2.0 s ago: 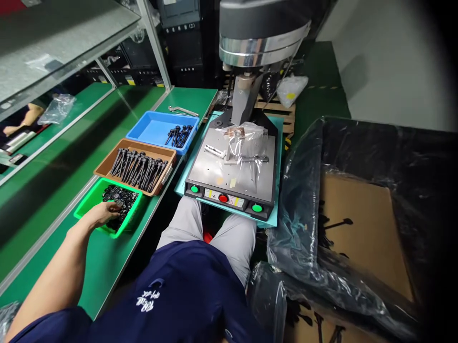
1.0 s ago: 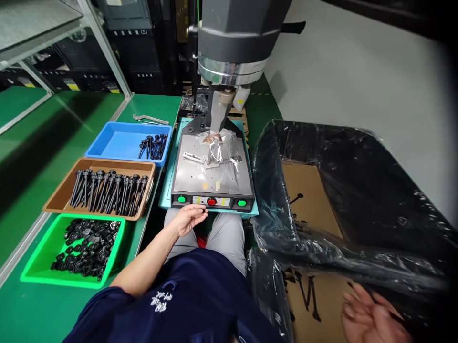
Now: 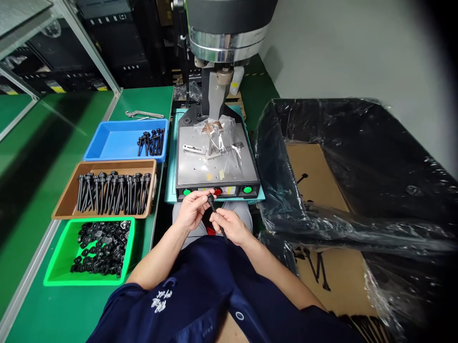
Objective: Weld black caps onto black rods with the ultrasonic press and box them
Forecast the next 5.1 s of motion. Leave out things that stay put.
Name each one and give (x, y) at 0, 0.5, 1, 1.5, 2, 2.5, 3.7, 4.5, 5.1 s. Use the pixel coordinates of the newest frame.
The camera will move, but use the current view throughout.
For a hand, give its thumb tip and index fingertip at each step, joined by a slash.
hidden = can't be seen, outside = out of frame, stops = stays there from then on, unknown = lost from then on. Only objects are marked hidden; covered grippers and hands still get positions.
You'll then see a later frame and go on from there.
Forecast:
black plastic rod: (218, 217) (216, 212) (233, 223) (235, 223) (206, 193) (218, 141) (214, 131) stops
round black cap: (210, 196) (211, 197) (225, 202) (227, 206) (223, 169) (219, 132) (213, 125) stops
left hand: (208, 197)/(208, 193) (208, 200)/(208, 195) (222, 201)/(222, 196) (207, 151)/(202, 147) (211, 150)/(208, 141) (207, 144)/(201, 134) (207, 143)/(197, 133) (209, 145)/(199, 137) (195, 165)/(188, 158)
right hand: (213, 213)/(213, 223) (212, 213)/(219, 223) (226, 200)/(222, 207) (229, 202)/(221, 204) (199, 171)/(199, 175) (217, 136)/(217, 132) (224, 124)/(222, 120) unknown

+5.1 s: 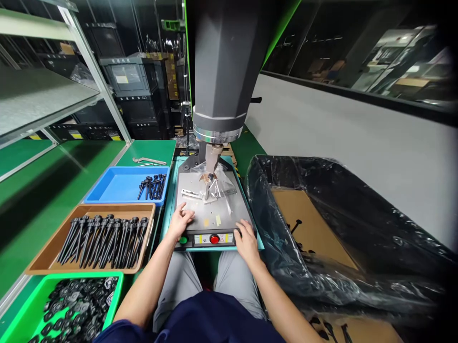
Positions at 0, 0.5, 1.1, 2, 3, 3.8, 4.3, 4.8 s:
black plastic rod: (213, 180) (213, 180) (213, 180) hidden (211, 183) (210, 209) (213, 237) (211, 241)
round black cap: (213, 176) (213, 176) (213, 176) hidden (211, 177) (212, 193) (214, 230) (210, 238)
clear plastic film: (217, 187) (217, 187) (217, 187) (217, 187) (213, 184) (208, 182) (213, 187) (213, 187)
left hand: (193, 210)/(186, 202) (180, 237)/(173, 225) (181, 239)/(172, 224) (206, 203)/(199, 194) (215, 196)/(212, 192) (207, 196)/(205, 190) (201, 229)/(197, 222) (211, 244)/(211, 242)
right hand: (237, 230)/(235, 223) (247, 239)/(256, 230) (246, 239)/(255, 230) (251, 240)/(255, 233) (210, 183)/(212, 174) (213, 192)/(211, 192) (211, 235)/(211, 227) (203, 242)/(208, 234)

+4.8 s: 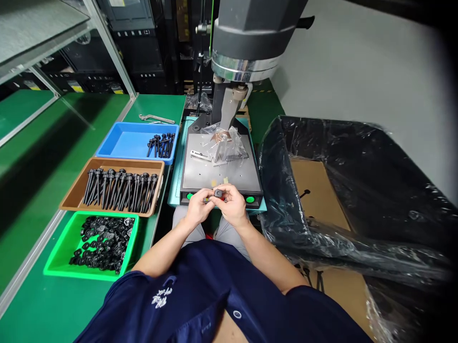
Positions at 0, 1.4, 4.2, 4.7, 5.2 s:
black plastic rod: (219, 195) (149, 195) hidden hidden hidden
round black cap: (218, 192) (152, 182) hidden hidden hidden
left hand: (218, 199)/(218, 198) (155, 200)/(153, 197) (128, 227)/(132, 220) (208, 220)/(207, 210) (226, 237)/(224, 222)
right hand: (211, 197)/(216, 190) (201, 203)/(201, 195) unknown

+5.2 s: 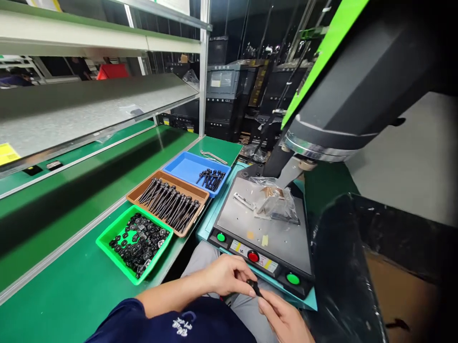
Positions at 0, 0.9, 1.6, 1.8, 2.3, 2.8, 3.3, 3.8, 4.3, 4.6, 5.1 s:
black plastic rod: hidden (255, 272) (267, 296) (269, 298) (250, 284) (263, 265) (274, 248) (284, 234) (291, 240) (303, 248) (271, 221)
round black cap: (253, 284) (250, 263) (265, 270) (269, 273) (247, 259) (263, 245) (278, 231) (293, 219) (300, 223) (318, 233) (277, 208)
clear plastic film: (273, 199) (273, 199) (273, 199) (273, 199) (276, 207) (287, 220) (304, 231) (301, 225) (294, 212) (292, 217) (281, 214)
left hand: (259, 302)/(258, 284) (251, 272)/(250, 258) (256, 250)/(255, 240) (250, 212)/(246, 204) (281, 226)/(275, 220) (305, 245)/(297, 241) (315, 256)/(309, 253) (267, 202)/(265, 209) (259, 179)/(261, 181) (262, 190)/(260, 191) (267, 202)/(266, 203)

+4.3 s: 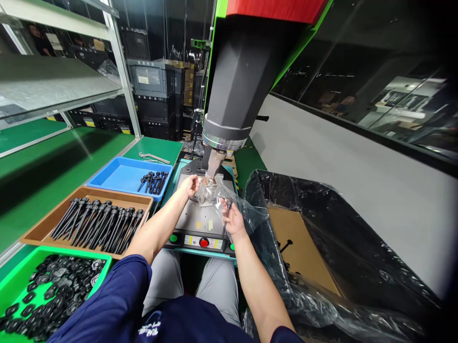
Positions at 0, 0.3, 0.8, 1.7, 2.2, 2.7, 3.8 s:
black plastic rod: (226, 219) (234, 222) (210, 209) (210, 203) (212, 190) (211, 185) (211, 184)
round black cap: (230, 203) (241, 207) (213, 196) (213, 192) (212, 185) (211, 181) (212, 180)
clear plastic film: (226, 195) (224, 200) (218, 199) (218, 197) (212, 190) stops
left hand: (197, 174)/(198, 175) (199, 183)/(198, 185) (204, 194)/(204, 194) (201, 190)/(202, 191) (201, 187)/(202, 187) (201, 186)/(202, 187) (197, 189)/(196, 189)
right hand: (230, 202)/(226, 200) (241, 205)/(237, 202) (214, 198)/(214, 195) (211, 193)/(212, 189) (209, 182)/(212, 179) (211, 179)/(211, 178) (215, 189)/(215, 186)

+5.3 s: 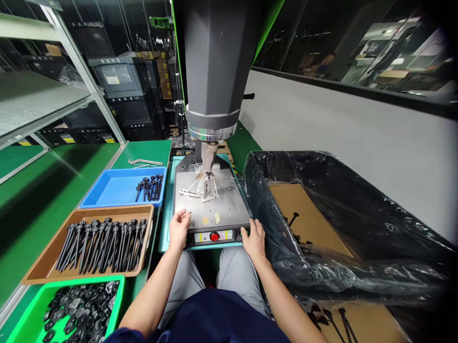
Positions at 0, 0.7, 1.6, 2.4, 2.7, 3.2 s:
left hand: (189, 213)/(185, 210) (182, 237)/(171, 225) (199, 216)/(195, 208) (199, 187)/(198, 188) (197, 183)/(200, 185) (193, 180)/(200, 184)

